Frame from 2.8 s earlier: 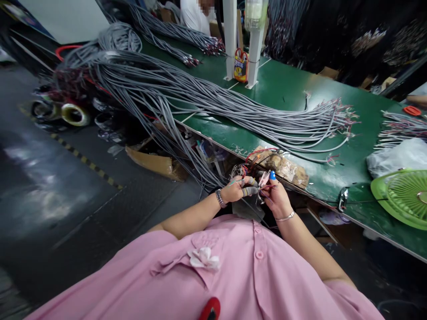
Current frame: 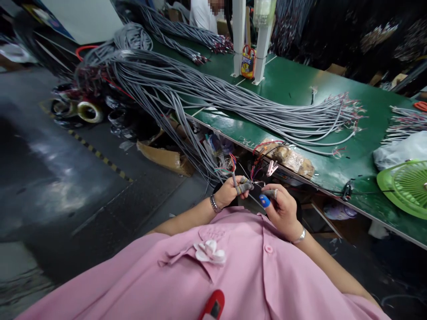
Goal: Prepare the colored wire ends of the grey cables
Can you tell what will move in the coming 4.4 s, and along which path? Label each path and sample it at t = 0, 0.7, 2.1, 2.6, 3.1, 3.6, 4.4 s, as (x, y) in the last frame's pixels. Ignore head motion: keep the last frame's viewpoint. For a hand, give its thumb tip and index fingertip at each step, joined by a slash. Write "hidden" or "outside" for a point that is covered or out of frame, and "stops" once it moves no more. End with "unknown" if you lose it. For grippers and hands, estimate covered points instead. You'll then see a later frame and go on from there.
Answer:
bunch of grey cables with colored wire ends: (238, 183) (226, 179) (252, 185) (255, 179) (257, 183) (254, 187) (230, 191)
left hand: (251, 186)/(249, 189) (240, 180)/(241, 183) (257, 188)/(259, 181) (259, 180)/(263, 175) (261, 188)/(262, 181) (258, 191)/(259, 185) (242, 194)/(243, 195)
right hand: (264, 198)/(261, 195) (275, 202)/(275, 205) (276, 170)/(270, 180) (275, 163)/(271, 170) (278, 159)/(273, 169) (282, 163)/(272, 173) (251, 196)/(246, 187)

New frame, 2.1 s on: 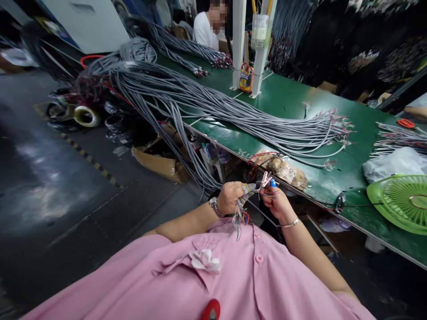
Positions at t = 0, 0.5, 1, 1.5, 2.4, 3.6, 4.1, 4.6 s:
bunch of grey cables with colored wire ends: (246, 196) (249, 190) (251, 194) (248, 198) (223, 202) (247, 191) (251, 194) (246, 201)
left hand: (251, 200)/(252, 193) (252, 191)/(257, 186) (254, 200)/(256, 192) (252, 202)/(252, 196) (235, 205)/(237, 206) (253, 191)/(256, 183) (256, 194)/(256, 192) (252, 202)/(253, 197)
right hand: (269, 181)/(263, 191) (269, 174)/(265, 181) (272, 171)/(267, 180) (275, 175)/(266, 184) (244, 207)/(239, 198) (273, 175)/(267, 185) (271, 172)/(265, 180) (276, 178)/(266, 185)

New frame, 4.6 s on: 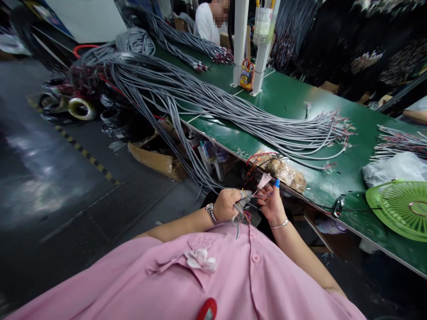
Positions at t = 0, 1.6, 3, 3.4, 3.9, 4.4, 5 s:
bunch of grey cables with colored wire ends: (243, 203) (245, 195) (224, 198) (231, 208) (240, 209) (241, 213) (239, 210)
right hand: (275, 180)/(265, 187) (270, 175)/(265, 183) (247, 204)/(247, 203) (237, 203)/(238, 195) (249, 205)/(250, 196) (249, 201)/(251, 197) (248, 208)/(249, 200)

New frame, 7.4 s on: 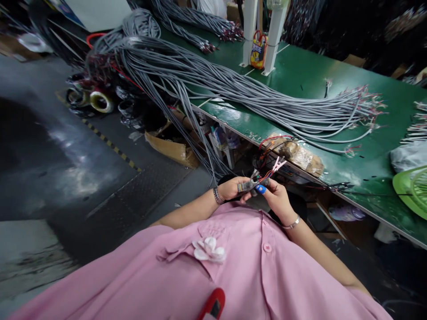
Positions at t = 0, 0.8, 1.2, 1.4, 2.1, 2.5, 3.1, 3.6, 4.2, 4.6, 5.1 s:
bunch of grey cables with colored wire ends: (251, 185) (261, 173) (260, 176) (257, 188) (256, 179) (265, 167) (267, 170) (268, 172) (257, 190) (253, 186) (262, 172)
left hand: (253, 185)/(253, 194) (263, 176)/(266, 175) (263, 178)/(264, 180) (259, 188)/(258, 191) (258, 181)/(260, 181) (270, 168)/(268, 171) (271, 173)/(270, 174) (272, 174)/(269, 177) (260, 192)/(261, 194) (255, 188)/(256, 189) (265, 175)/(265, 175)
right hand: (259, 188)/(258, 185) (293, 163)/(280, 173) (276, 178)/(270, 181) (272, 184)/(270, 185) (290, 171)/(281, 178) (281, 159)/(279, 168) (287, 154)/(281, 168) (288, 155)/(281, 168) (290, 167)/(279, 175) (280, 175)/(276, 181) (285, 158)/(279, 168)

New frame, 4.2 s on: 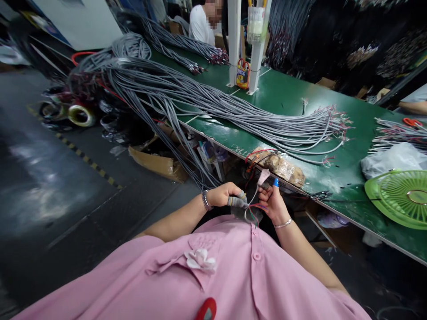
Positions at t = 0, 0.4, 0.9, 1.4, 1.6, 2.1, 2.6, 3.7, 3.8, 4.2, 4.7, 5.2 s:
bunch of grey cables with colored wire ends: (243, 204) (238, 200) (246, 186) (249, 184) (251, 184) (249, 192) (241, 202) (238, 197) (239, 199) (237, 209) (243, 191) (250, 183)
left hand: (244, 206)/(246, 208) (239, 202)/(241, 202) (249, 189)/(250, 189) (254, 186)/(253, 187) (255, 187)/(253, 189) (250, 195)/(251, 196) (243, 205)/(244, 206) (240, 198)/(240, 202) (242, 200)/(241, 205) (239, 207)/(238, 214) (245, 195)/(245, 196) (252, 187)/(250, 189)
right hand: (274, 179)/(264, 187) (264, 187)/(261, 194) (267, 171)/(263, 181) (267, 168)/(262, 179) (268, 168)/(262, 178) (275, 173)/(263, 181) (259, 198)/(258, 206) (258, 202)/(256, 196) (253, 202)/(253, 193) (255, 204)/(255, 209) (269, 177)/(265, 186) (267, 172)/(263, 179)

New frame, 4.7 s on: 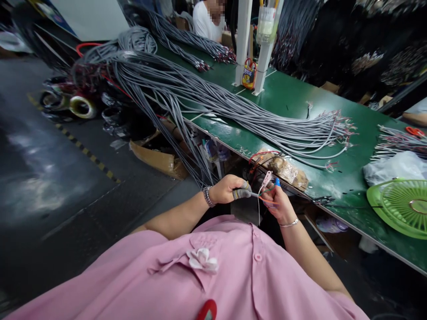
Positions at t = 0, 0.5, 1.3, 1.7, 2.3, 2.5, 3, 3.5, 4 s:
bunch of grey cables with colored wire ends: (248, 193) (254, 185) (247, 197) (236, 202) (211, 188) (212, 187) (212, 162) (209, 149) hidden
thin black stick: hidden hidden hidden hidden (261, 215) (262, 215) (319, 185) (323, 174) (327, 174)
left hand: (250, 197)/(249, 197) (257, 188)/(254, 190) (248, 200)/(245, 203) (237, 203)/(237, 208) (214, 191)/(211, 198) (216, 190)/(214, 196) (221, 173)/(222, 165) (260, 149)/(268, 142) (287, 149)/(290, 142)
right hand: (274, 179)/(268, 188) (272, 174)/(266, 181) (278, 178)/(268, 184) (275, 183)/(268, 189) (263, 190)/(261, 192) (264, 191)/(262, 193) (307, 185)/(303, 180) (309, 171)/(304, 174) (315, 173)/(310, 178)

